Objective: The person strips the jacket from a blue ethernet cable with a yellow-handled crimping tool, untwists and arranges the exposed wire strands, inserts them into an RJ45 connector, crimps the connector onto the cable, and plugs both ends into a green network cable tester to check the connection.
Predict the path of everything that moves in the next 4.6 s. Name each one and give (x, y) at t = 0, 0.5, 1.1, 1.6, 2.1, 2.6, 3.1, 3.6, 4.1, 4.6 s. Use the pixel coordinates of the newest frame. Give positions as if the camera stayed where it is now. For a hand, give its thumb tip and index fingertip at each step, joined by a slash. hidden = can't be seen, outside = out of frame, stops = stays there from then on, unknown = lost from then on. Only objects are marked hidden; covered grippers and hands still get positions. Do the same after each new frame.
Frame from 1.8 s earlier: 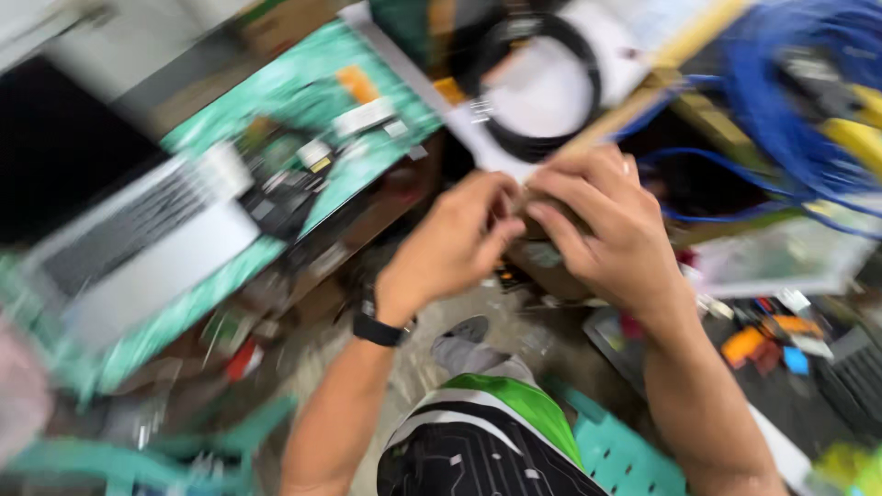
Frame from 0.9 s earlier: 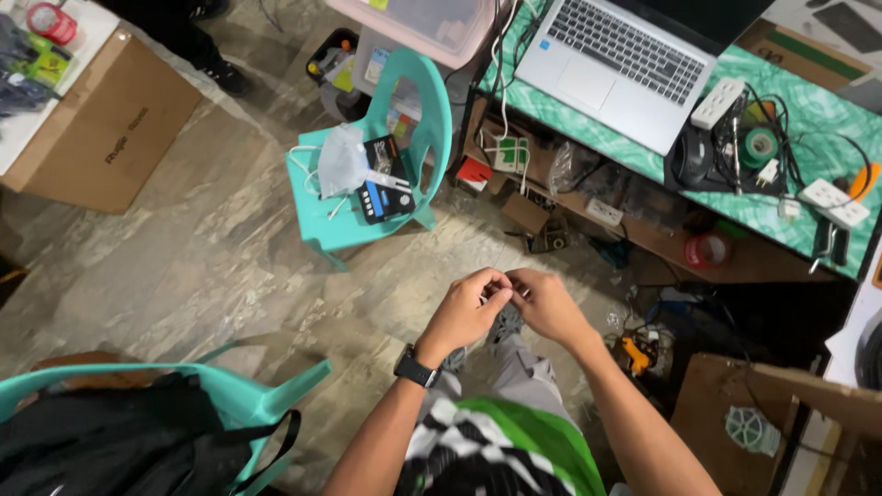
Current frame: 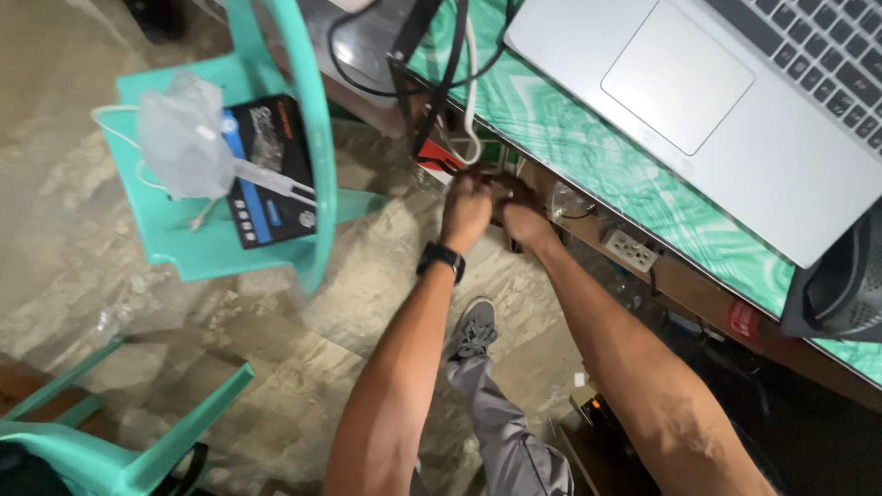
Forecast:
green and white network cable tester: (496, 156) (498, 183) (591, 398) outside hidden hidden hidden outside outside outside
left hand: (496, 151)/(500, 128) (509, 141)/(492, 151) outside/(623, 437) unknown
right hand: (477, 178)/(466, 135) (508, 155)/(507, 158) outside/(705, 468) unknown

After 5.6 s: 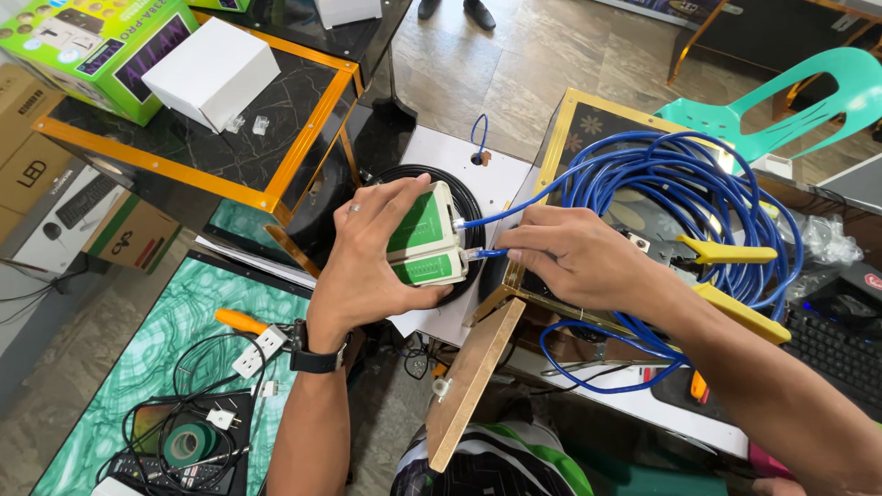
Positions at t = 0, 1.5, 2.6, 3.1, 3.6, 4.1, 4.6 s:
left hand: (442, 292)/(427, 177) (443, 289)/(406, 201) (401, 227)/(393, 212) (404, 221)/(398, 201) stops
right hand: (514, 258)/(496, 246) (461, 236)/(448, 186) (466, 239)/(450, 200) stops

